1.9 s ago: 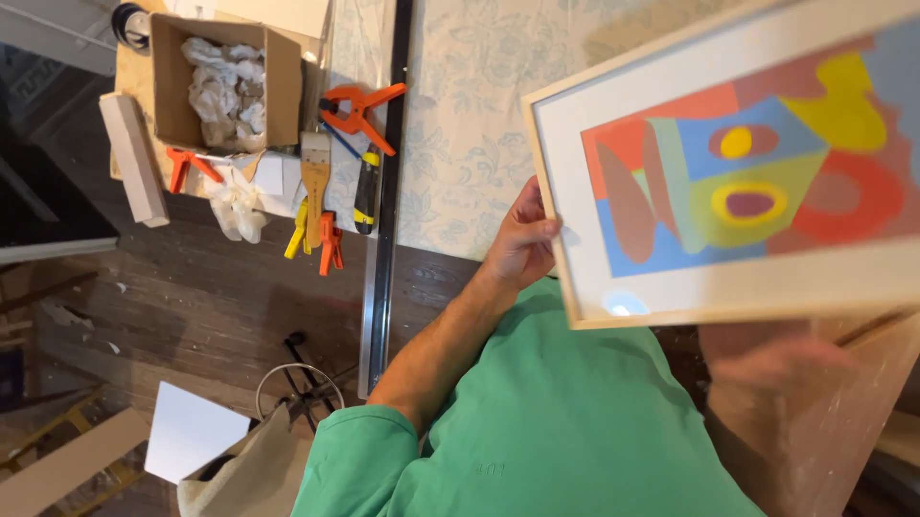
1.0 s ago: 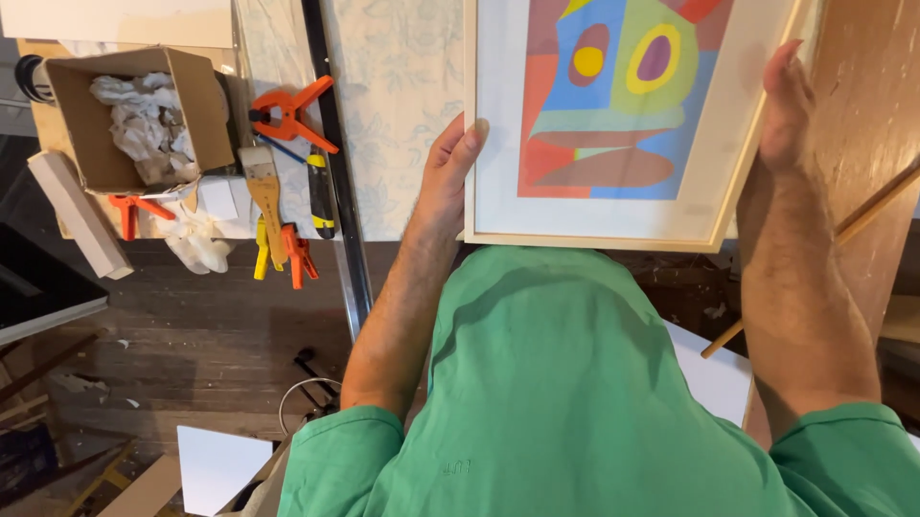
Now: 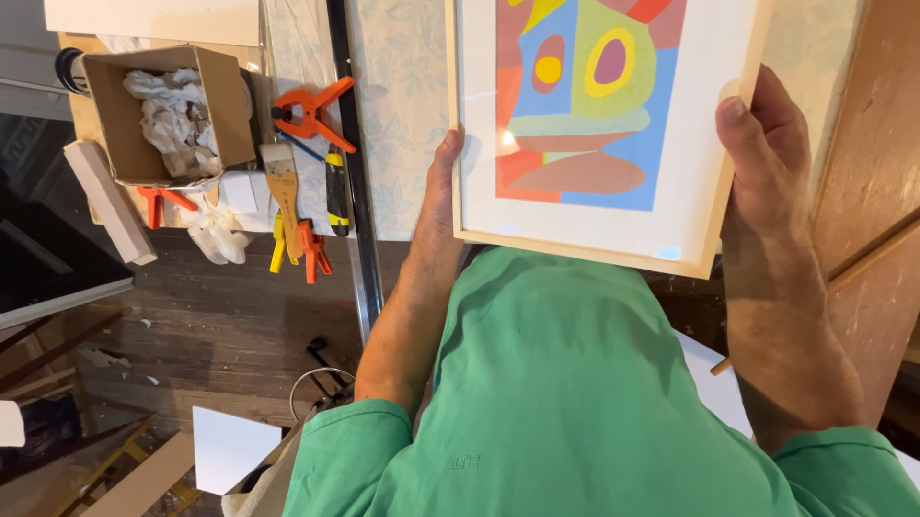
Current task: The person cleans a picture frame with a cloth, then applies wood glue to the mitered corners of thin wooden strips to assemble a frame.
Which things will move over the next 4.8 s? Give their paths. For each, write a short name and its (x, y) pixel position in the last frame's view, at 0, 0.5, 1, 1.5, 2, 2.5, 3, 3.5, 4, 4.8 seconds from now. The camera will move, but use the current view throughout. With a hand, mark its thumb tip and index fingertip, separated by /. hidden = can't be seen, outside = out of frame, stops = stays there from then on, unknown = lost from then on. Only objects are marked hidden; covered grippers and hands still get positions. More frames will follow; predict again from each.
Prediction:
light wooden picture frame with colorful abstract art: (586, 79) (578, 81) (579, 77) (578, 79) (604, 105) (590, 107) (622, 134) (610, 144) (581, 147) (565, 142)
left hand: (456, 132)/(502, 116) (452, 128)/(502, 115) (454, 126)/(502, 118) (455, 126)/(505, 121) (467, 152)/(511, 142) (467, 145)/(507, 147) (484, 183)/(497, 181) (482, 163)/(500, 157) (475, 167)/(496, 160) (466, 166)/(485, 162)
right hand: (729, 101)/(700, 76) (709, 99)/(687, 85) (707, 87)/(681, 72) (703, 88)/(677, 79) (725, 141)/(711, 103) (690, 141)/(684, 111) (710, 187)/(707, 170) (711, 207)/(706, 164) (691, 190)/(678, 156) (677, 178)/(660, 151)

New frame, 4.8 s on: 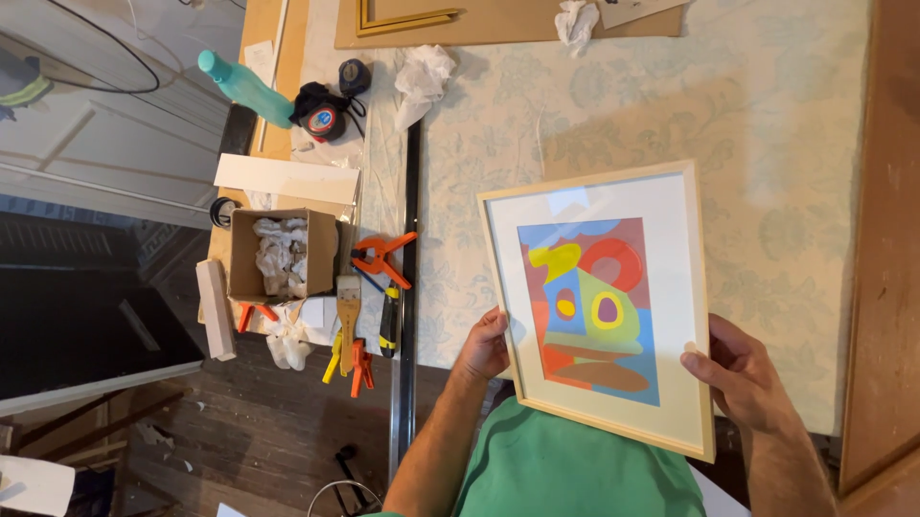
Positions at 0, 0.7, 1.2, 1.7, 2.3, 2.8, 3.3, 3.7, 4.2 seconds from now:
light wooden picture frame with colorful abstract art: (589, 309) (767, 371) (869, 438) (879, 444) (909, 469) (914, 448) outside (914, 410) (913, 403)
left hand: (505, 317)/(522, 314) (683, 335)/(688, 319) (839, 388)/(830, 372) (874, 413)/(847, 389) (909, 447)/(880, 415) (896, 406)/(877, 385) (903, 374)/(885, 366) (891, 349)/(877, 347) (871, 337)/(861, 339)
right hand: (686, 356)/(671, 329) (850, 444)/(813, 417) (898, 499)/(870, 460) (908, 506)/(854, 455) outside/(909, 476) outside/(912, 466) outside/(907, 443) outside/(905, 429) outside/(913, 430)

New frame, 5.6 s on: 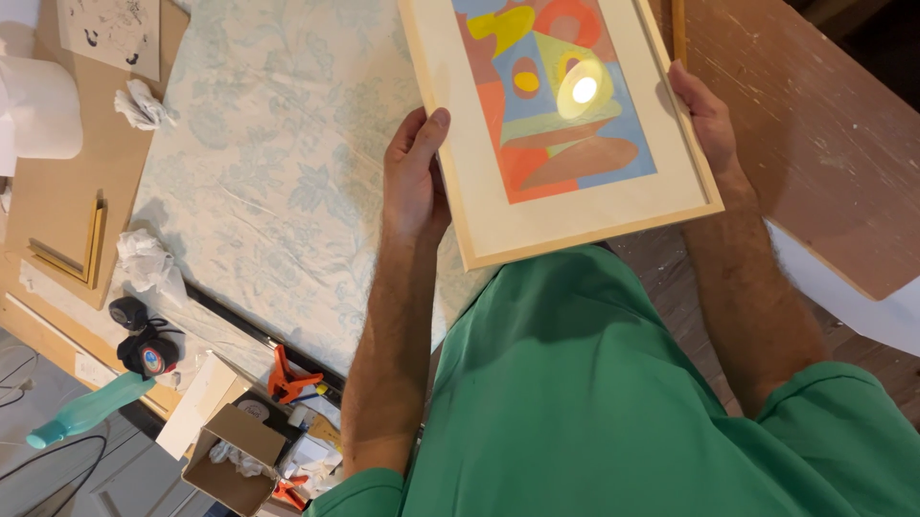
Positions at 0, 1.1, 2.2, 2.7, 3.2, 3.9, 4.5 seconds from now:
light wooden picture frame with colorful abstract art: (551, 89) (506, 111) (327, 283) (336, 238) (304, 238) (303, 237) (319, 172)
crumpled white cleaning tissue: hidden hidden hidden hidden (464, 107) (331, 260) (365, 177)
left hand: (440, 115)/(455, 110) (366, 160)/(404, 152) (321, 363)/(287, 343) (325, 332)/(294, 306) (283, 319)/(266, 279) (285, 309)/(270, 284) (244, 217)/(266, 207)
right hand: (669, 66)/(609, 80) (609, 107)/(568, 113) (502, 75)/(492, 87) unknown

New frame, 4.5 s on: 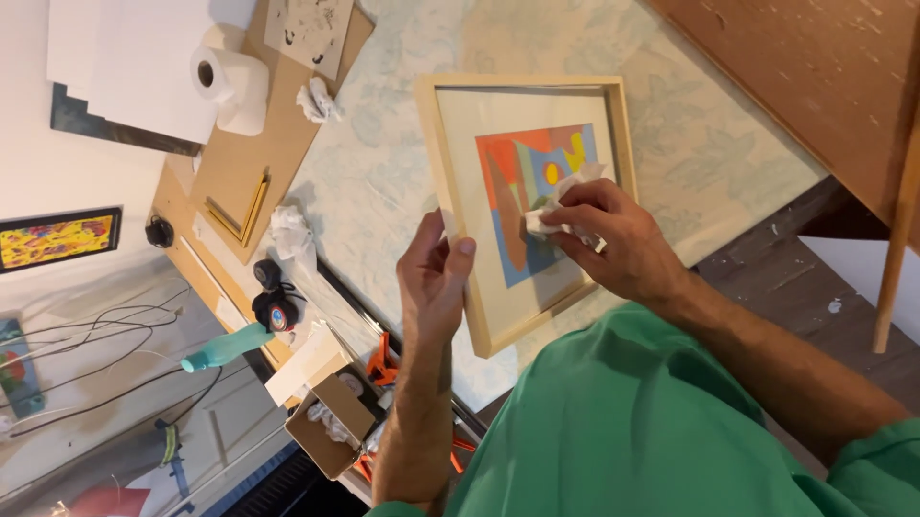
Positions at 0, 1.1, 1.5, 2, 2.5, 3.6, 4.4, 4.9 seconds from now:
crumpled white cleaning tissue: (561, 208) (497, 184) (493, 159) (482, 181) (485, 184) (474, 183) (472, 163) (471, 176)
left hand: (467, 235)/(477, 225) (436, 224)/(463, 217) (441, 223)/(460, 204) (440, 223)/(454, 196) (444, 220)/(459, 193) (445, 224)/(456, 192) (448, 224)/(455, 190) (446, 221)/(475, 215)
right hand: (554, 232)/(549, 220) (495, 219)/(482, 205) (492, 197)/(480, 185) (481, 208)/(476, 204) (480, 214)/(484, 202) (477, 215)/(492, 202) (473, 219)/(488, 204) (470, 205)/(485, 195)

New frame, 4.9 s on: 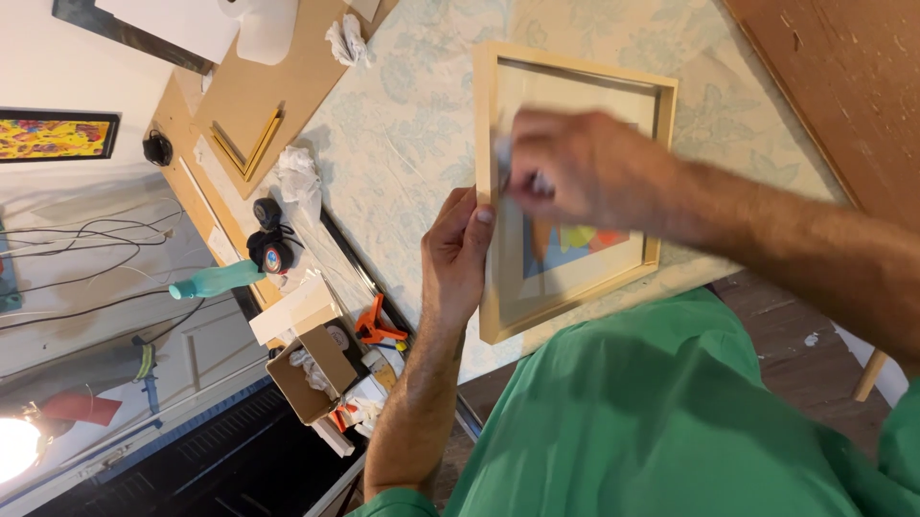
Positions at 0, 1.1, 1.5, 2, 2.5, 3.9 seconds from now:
light wooden picture frame with colorful abstract art: (576, 191) (572, 193) (571, 203) (576, 212) (580, 201) (575, 205)
crumpled white cleaning tissue: (515, 161) (767, 196) (757, 191) (758, 183) outside (510, 173)
left hand: (483, 205)/(511, 202) (476, 208)/(496, 211) (467, 211)/(492, 209) (462, 211)/(493, 202) (463, 202)/(492, 202) (477, 208)/(491, 184)
right hand: (507, 190)/(525, 183) (757, 191)/(759, 198) (750, 192)/(760, 192) (750, 191)/(756, 190) outside (491, 210)/(504, 197)

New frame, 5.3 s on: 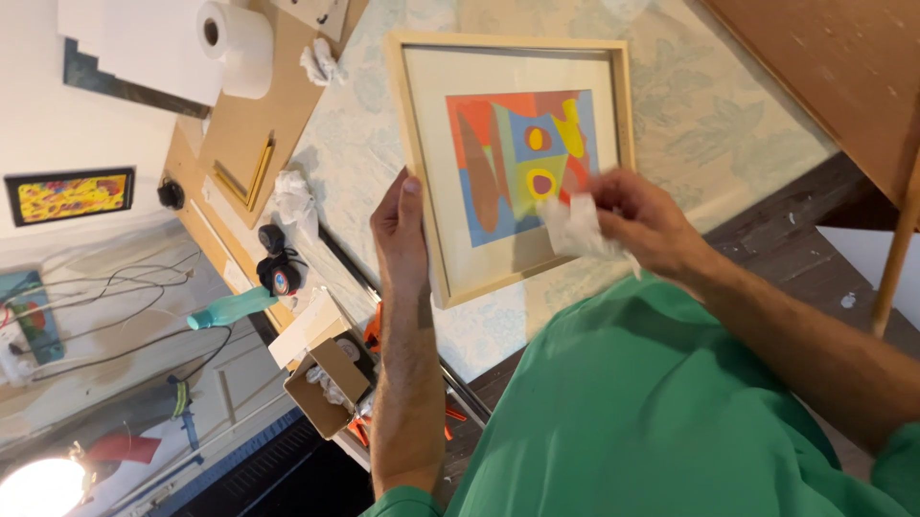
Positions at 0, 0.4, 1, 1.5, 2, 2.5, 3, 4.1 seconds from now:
crumpled white cleaning tissue: (582, 230) (482, 229) (469, 127) (474, 201) (582, 207) (722, 83) stops
left hand: (418, 178)/(427, 156) (418, 178)/(427, 157) (418, 180)/(439, 207) (425, 178)/(452, 179) (418, 181)/(444, 173) (420, 183)/(437, 161) (401, 183)/(409, 169) (417, 210)/(429, 201)
right hand: (590, 218)/(583, 197) (496, 241)/(481, 211) (484, 135)/(452, 117) (490, 204)/(463, 183) (605, 234)/(571, 216) (639, 178)/(642, 153) (620, 163)/(630, 157) (639, 142)/(647, 144)

